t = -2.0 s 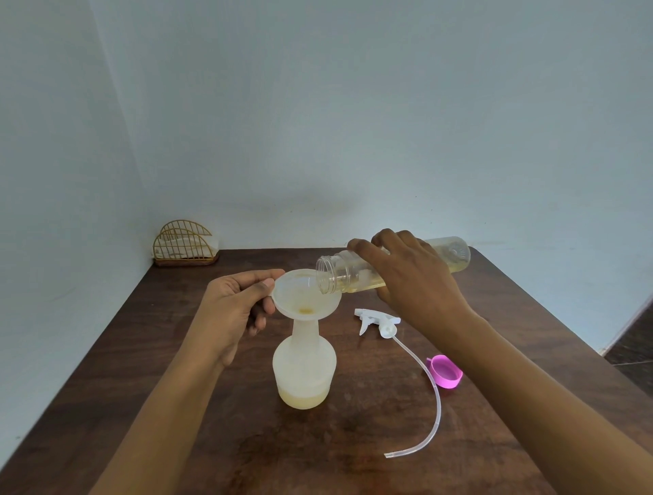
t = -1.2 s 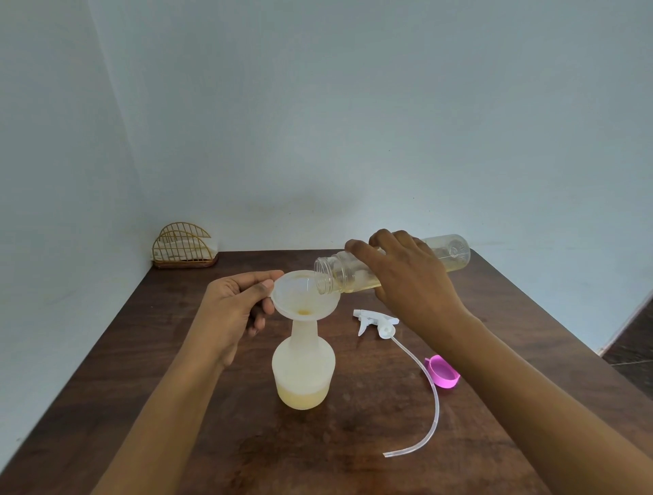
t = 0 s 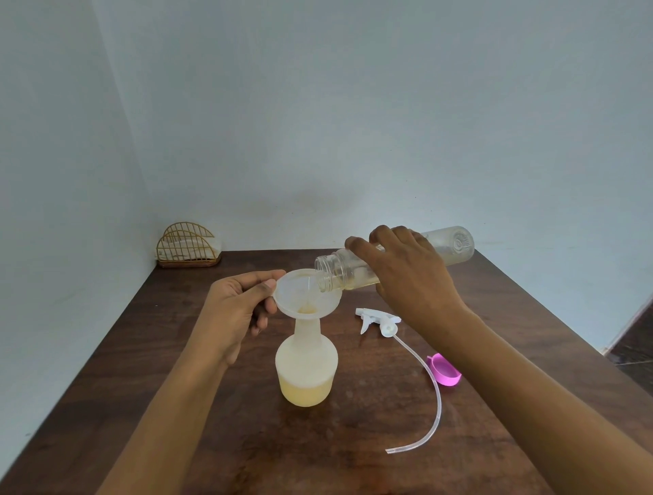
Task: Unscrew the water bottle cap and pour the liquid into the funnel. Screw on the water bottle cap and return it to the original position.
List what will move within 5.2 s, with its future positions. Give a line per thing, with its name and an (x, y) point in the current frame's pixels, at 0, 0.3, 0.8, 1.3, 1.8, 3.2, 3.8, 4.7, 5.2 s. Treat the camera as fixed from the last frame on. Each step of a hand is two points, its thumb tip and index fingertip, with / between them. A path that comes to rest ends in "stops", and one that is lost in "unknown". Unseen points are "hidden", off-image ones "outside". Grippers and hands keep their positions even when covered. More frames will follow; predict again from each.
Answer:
clear water bottle: (395, 258) (395, 258) (395, 259) (399, 269) (383, 302) (384, 302) (396, 320) (250, 416) (255, 405)
white plastic funnel: (307, 295) (307, 296) (306, 296) (306, 297) (306, 297) (307, 299) (312, 302) (301, 363) (301, 363)
left hand: (271, 282)/(285, 272) (271, 281)/(284, 272) (271, 282)/(283, 274) (269, 283)/(283, 273) (270, 283)/(284, 274) (270, 285)/(282, 275) (277, 275)/(286, 273) (275, 445)/(255, 370) (281, 440)/(253, 373)
right hand: (393, 280)/(360, 246) (394, 282)/(360, 246) (394, 282)/(361, 247) (396, 291)/(364, 251) (369, 314)/(372, 262) (365, 312)/(379, 262) (361, 329)/(395, 275) (210, 435)/(253, 366) (250, 453)/(287, 374)

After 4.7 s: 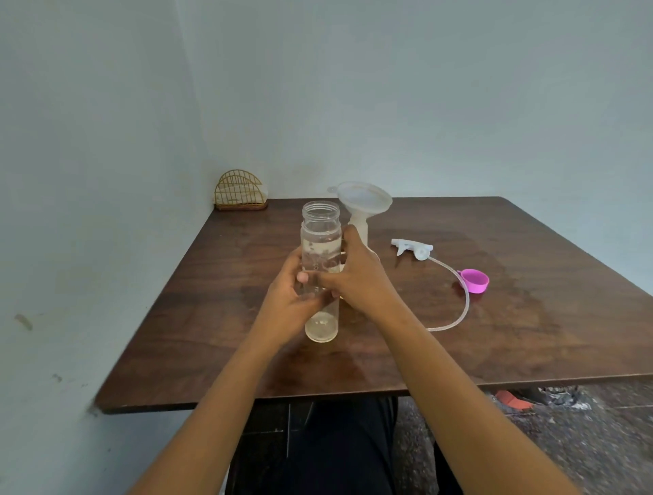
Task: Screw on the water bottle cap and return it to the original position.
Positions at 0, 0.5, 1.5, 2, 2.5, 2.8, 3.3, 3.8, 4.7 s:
pink bottle cap: (473, 281) (473, 281) (438, 230) (338, 192) (328, 212) (329, 213) (335, 213) (333, 213) (329, 218)
left hand: (341, 295)/(322, 246) (345, 293)/(319, 254) (346, 292)/(322, 254) (350, 292)/(323, 254) (347, 291)/(322, 255) (349, 289)/(324, 253) (353, 289)/(326, 251) (353, 290)/(326, 252) (352, 294)/(327, 256)
right hand: (297, 278)/(323, 239) (324, 295)/(347, 249) (422, 232)/(432, 216) (318, 199)/(342, 179) (324, 226)/(306, 199) (330, 231)/(304, 199) (310, 231)/(339, 208) (338, 222)/(306, 200) (306, 169)/(358, 181)

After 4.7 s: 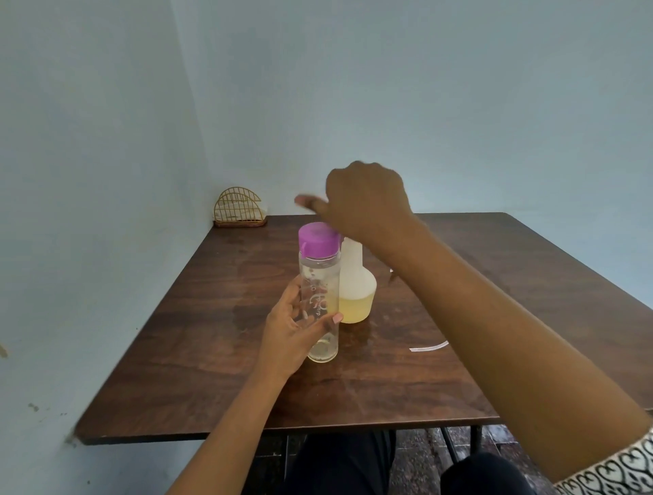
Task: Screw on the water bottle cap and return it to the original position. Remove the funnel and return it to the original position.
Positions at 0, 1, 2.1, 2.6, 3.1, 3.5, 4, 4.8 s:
clear water bottle: (320, 299) (319, 300) (286, 283) (281, 195) (276, 185) stops
pink bottle cap: (319, 240) (315, 239) (282, 227) (285, 157) (277, 152) (276, 151) (269, 150) (269, 150)
left hand: (344, 319)/(319, 277) (344, 317)/(319, 275) (239, 284)/(228, 261) (240, 264)/(231, 252) (241, 262)/(231, 247) (243, 262)/(231, 247) (243, 262)/(232, 251) (378, 255)/(361, 237)
right hand: (294, 191)/(347, 203) (294, 244)/(312, 226) (273, 316)/(290, 284) (268, 214)/(287, 203) (267, 204)/(283, 193) (268, 204)/(283, 191) (249, 197)/(269, 179) (332, 203)/(317, 204)

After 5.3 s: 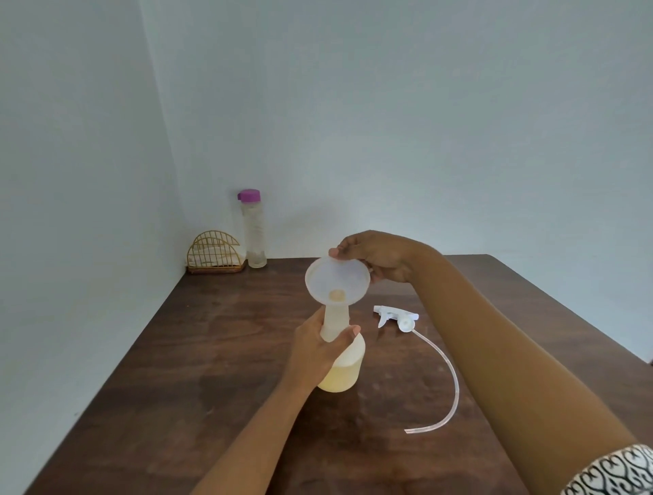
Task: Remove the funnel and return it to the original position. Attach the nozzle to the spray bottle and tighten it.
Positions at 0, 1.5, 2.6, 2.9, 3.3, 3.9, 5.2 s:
white plastic funnel: (338, 282) (348, 258) (347, 304) (349, 292) (336, 297) (318, 304) (288, 263)
translucent spray bottle: (340, 351) (339, 349) (327, 354) (293, 356) (286, 355) (286, 353) (286, 347)
left hand: (358, 325)/(347, 313) (357, 322)/(344, 308) (341, 335)/(326, 315) (305, 337)/(289, 316) stops
right hand: (327, 255)/(335, 262) (360, 234)/(371, 244) (328, 279)/(333, 275) (318, 305)/(318, 305) (317, 325)/(322, 319) (316, 318)/(328, 291) (324, 261)/(331, 248)

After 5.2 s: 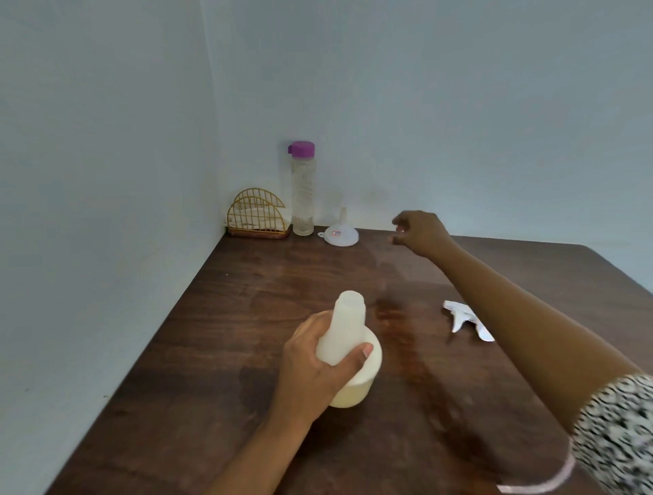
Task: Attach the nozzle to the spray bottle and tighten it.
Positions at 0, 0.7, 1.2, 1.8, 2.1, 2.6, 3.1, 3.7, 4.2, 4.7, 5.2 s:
white spray nozzle with tube: (467, 317) (485, 332) (565, 238) (553, 199) (573, 168) (618, 186) (649, 184) (472, 288) (451, 295) stops
translucent spray bottle: (349, 354) (358, 370) (444, 415) (445, 415) (445, 415) (445, 415) (445, 415) (447, 408) (436, 395) stops
left hand: (371, 350)/(348, 315) (381, 356)/(355, 319) (473, 389)/(422, 304) (481, 332)/(474, 324) (473, 309)/(457, 305) (436, 286)/(439, 289) (444, 318)/(438, 314) (464, 385)/(445, 345) (454, 375)/(429, 336) (452, 373)/(421, 341) (450, 369)/(428, 335)
right hand: (389, 239)/(396, 222) (481, 338)/(498, 343) (553, 228)/(562, 239) (537, 196)/(545, 203) (553, 166)/(565, 174) (595, 174)/(596, 174) (601, 187)/(623, 191) (458, 331)/(445, 268) (437, 336)/(434, 288) (425, 327)/(434, 299) (436, 334)/(426, 317)

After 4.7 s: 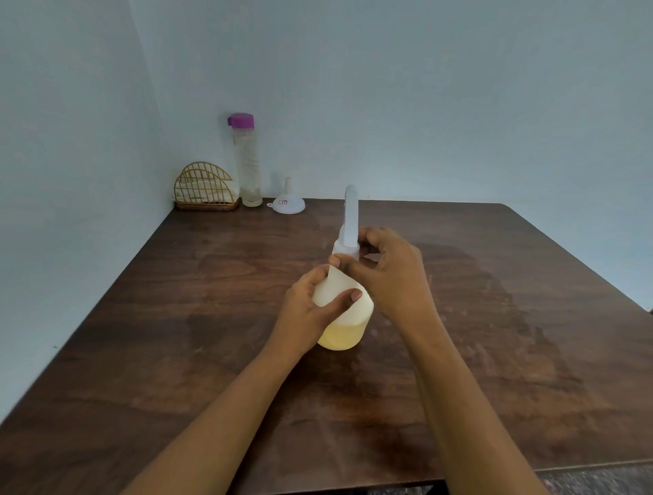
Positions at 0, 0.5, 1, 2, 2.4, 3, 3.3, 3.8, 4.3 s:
right hand: (333, 253)/(343, 232) (340, 256)/(334, 245) (343, 258)/(334, 239) (352, 256)/(340, 236) (345, 259)/(333, 238) (320, 261)/(356, 236) (336, 251)/(347, 235) (349, 248)/(337, 238) (333, 251)/(352, 233)

